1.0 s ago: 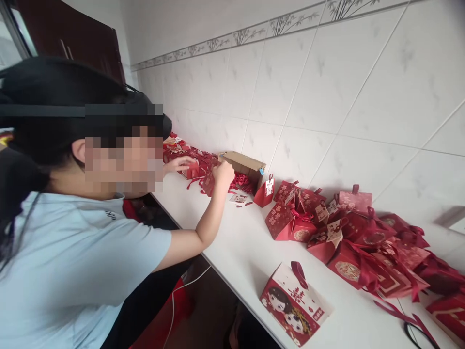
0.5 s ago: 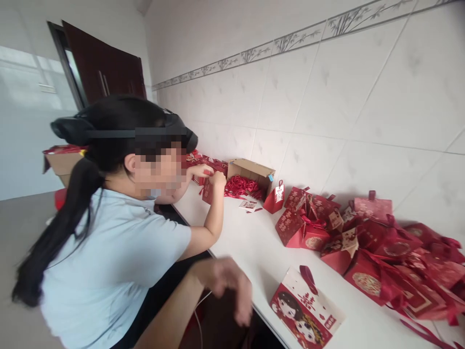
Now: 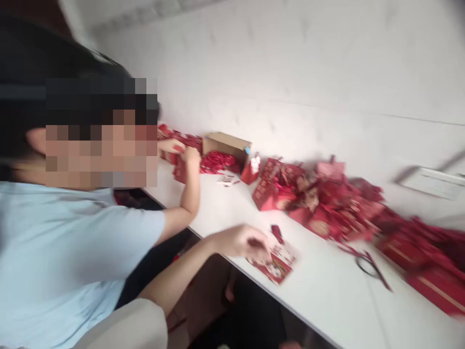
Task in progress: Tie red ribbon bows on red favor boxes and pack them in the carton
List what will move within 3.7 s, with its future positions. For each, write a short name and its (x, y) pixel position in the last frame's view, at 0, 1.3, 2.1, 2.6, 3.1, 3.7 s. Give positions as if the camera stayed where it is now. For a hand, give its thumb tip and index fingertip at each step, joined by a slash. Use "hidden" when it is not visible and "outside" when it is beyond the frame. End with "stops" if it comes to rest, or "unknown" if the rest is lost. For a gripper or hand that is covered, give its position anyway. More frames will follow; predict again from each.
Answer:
red and cream favor box with cartoon couple: (275, 260) (274, 257) (273, 261) (295, 260) hidden hidden
left hand: (274, 261)/(268, 261) (280, 235)/(292, 234) (282, 238)/(293, 237) (256, 204)/(261, 202) (254, 211)/(259, 217) (250, 210)/(258, 218)

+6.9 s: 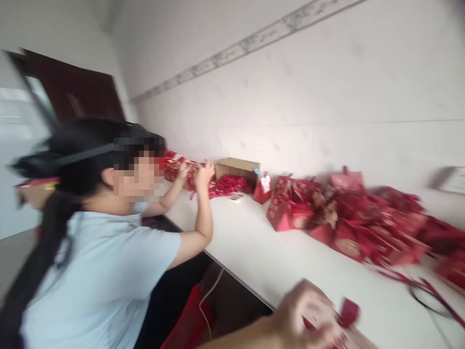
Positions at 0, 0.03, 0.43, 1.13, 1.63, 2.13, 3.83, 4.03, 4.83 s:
red and cream favor box with cartoon couple: (336, 332) (350, 340) (339, 296) (338, 296) (335, 293) (360, 307) (343, 291) stops
left hand: (332, 321)/(327, 304) (330, 311)/(327, 299) (326, 273)/(331, 268) (332, 271)/(330, 262) (323, 291)/(307, 253) (357, 323)/(330, 259) (296, 257)/(301, 255) unknown

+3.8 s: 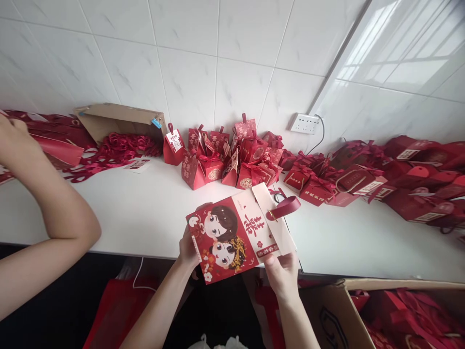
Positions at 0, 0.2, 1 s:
right hand: (266, 253)/(262, 223) (266, 247)/(262, 225) (258, 233)/(256, 226)

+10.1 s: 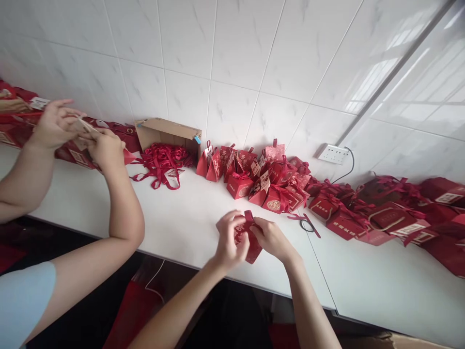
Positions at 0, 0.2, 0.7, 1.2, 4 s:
red favor box with gold floral print: (246, 240) (241, 241) (242, 244) (247, 245) (257, 252)
left hand: (244, 237)/(246, 224) (242, 218)/(243, 213) (249, 220)/(249, 222) (254, 224)/(256, 224) (263, 230)/(264, 229)
right hand: (253, 226)/(256, 234) (251, 227)/(253, 235) (248, 226)/(251, 235) (252, 230)/(253, 230) (265, 234)/(264, 237)

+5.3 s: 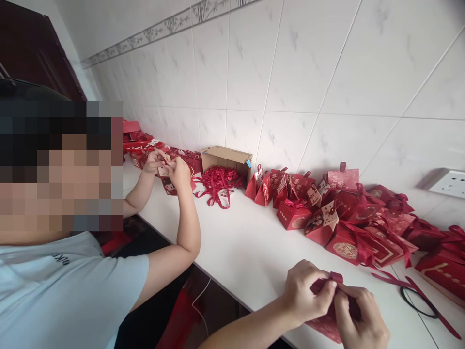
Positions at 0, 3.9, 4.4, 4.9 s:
right hand: (339, 291)/(337, 294) (199, 167)/(190, 174) unknown

